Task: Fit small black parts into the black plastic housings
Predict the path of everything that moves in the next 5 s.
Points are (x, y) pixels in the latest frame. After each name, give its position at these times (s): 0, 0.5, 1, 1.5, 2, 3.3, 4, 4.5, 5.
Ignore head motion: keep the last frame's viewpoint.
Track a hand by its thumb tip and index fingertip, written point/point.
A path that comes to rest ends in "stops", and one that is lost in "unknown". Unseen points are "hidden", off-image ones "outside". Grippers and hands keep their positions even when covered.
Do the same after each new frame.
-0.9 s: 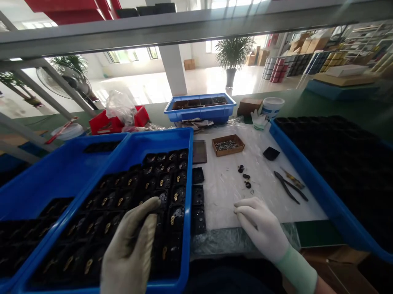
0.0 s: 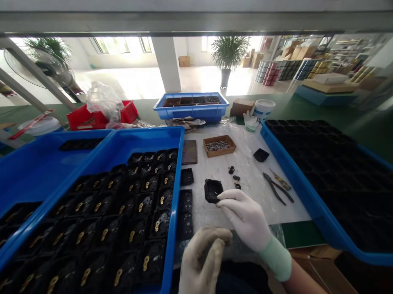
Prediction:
black square plastic housing: (213, 191) (219, 205) (218, 205) (219, 206) stops
black gear on metal shaft: hidden hidden hidden (245, 169) (246, 169) (226, 203) (223, 206) hidden hidden
left hand: (217, 236)/(227, 236) (208, 197)/(218, 195) (207, 197)/(216, 197) (209, 198)/(215, 198) (211, 201)/(215, 198) (216, 205)/(221, 193) (216, 208)/(222, 196) (210, 202)/(219, 198) (209, 205)/(219, 200)
right hand: (223, 205)/(216, 208) (240, 192)/(232, 191) (236, 171)/(233, 172) (249, 170)/(246, 171) (247, 169)/(245, 171) (231, 204)/(226, 205) (228, 205)/(224, 209) (239, 168)/(236, 170) (238, 167)/(235, 168)

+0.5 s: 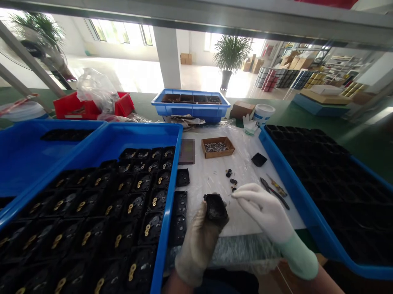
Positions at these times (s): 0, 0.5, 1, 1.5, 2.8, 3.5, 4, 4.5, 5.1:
black gear on metal shaft: hidden hidden (243, 173) (243, 173) (223, 209) (220, 211) hidden hidden hidden
left hand: (205, 200)/(215, 199) (204, 200)/(213, 201) (205, 201)/(212, 201) (207, 205)/(211, 202) (213, 210)/(218, 198) (213, 213)/(219, 201) (207, 206)/(216, 202) (205, 209)/(215, 204) (210, 212)/(215, 206)
right hand: (239, 198)/(230, 196) (234, 174)/(231, 175) (247, 175)/(243, 175) (245, 173)/(243, 175) (229, 210)/(224, 211) (225, 211)/(222, 215) (237, 172)/(234, 173) (235, 171)/(232, 171) (236, 173)/(233, 176)

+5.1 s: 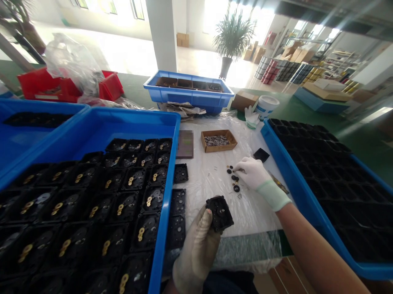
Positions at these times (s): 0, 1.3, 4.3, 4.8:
left hand: (212, 212)/(216, 205) (205, 207)/(215, 204) (201, 203)/(210, 203) (206, 203)/(213, 195)
right hand: (237, 169)/(234, 173) (233, 166)/(231, 168) (234, 167)/(233, 169) (221, 204)/(218, 210)

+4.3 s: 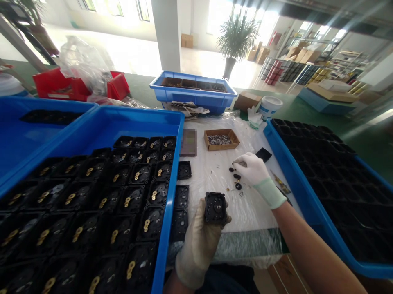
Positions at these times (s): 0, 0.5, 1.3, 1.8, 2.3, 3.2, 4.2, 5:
black square plastic housing: (216, 207) (219, 208) (217, 209) (218, 208) (219, 208) (218, 211) (224, 214) (221, 212)
small black gear: (232, 169) (232, 169) (232, 169) (232, 169) (229, 176) (221, 202) hidden hidden
left hand: (204, 199)/(212, 199) (208, 199)/(215, 191) (211, 206)/(214, 197) unknown
right hand: (236, 165)/(235, 167) (223, 199)/(220, 204) (223, 202)/(219, 207) (233, 167)/(232, 169) (233, 169)/(232, 167) (226, 202)/(224, 206) (233, 215)/(225, 216) (231, 210)/(222, 206)

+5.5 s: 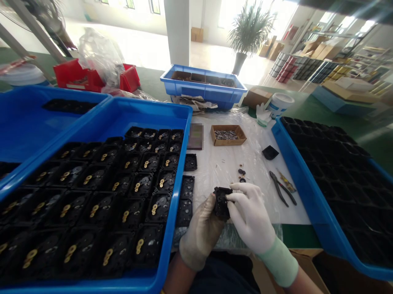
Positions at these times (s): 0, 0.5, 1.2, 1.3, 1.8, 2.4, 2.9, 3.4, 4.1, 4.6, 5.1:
black gear on metal shaft: hidden hidden hidden hidden hidden hidden hidden (229, 198) (238, 196) (249, 191) (244, 194)
small black gear: hidden hidden hidden hidden hidden hidden (238, 176) (232, 170) stops
left hand: (217, 193)/(225, 191) (217, 195)/(223, 191) (212, 201)/(214, 191) (215, 203)/(218, 193) (214, 193)/(224, 186) (218, 197)/(227, 190) (215, 191)/(223, 189) (215, 191)/(224, 187) (217, 192)/(228, 192) (215, 195)/(221, 193) (208, 191)/(221, 192)
right hand: (233, 202)/(227, 198) (233, 202)/(225, 197) (231, 202)/(222, 197) (231, 201)/(221, 195) (233, 199)/(230, 196) (229, 198)/(229, 201) (239, 180)/(239, 179) (230, 195)/(229, 197) (244, 197)/(242, 203) (250, 185)/(251, 199) (246, 190)/(244, 198)

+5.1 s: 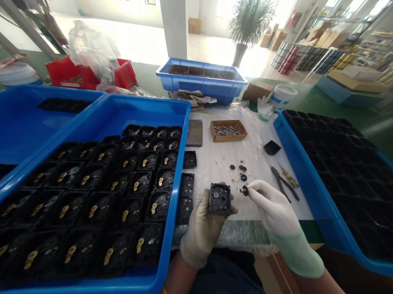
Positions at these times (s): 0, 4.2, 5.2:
black square plastic housing: (220, 199) (224, 202) (232, 211)
left hand: (209, 188)/(222, 189) (214, 193)/(223, 191) (225, 199)/(236, 194)
right hand: (247, 187)/(245, 195) (243, 185)/(237, 192) (241, 189)/(239, 193)

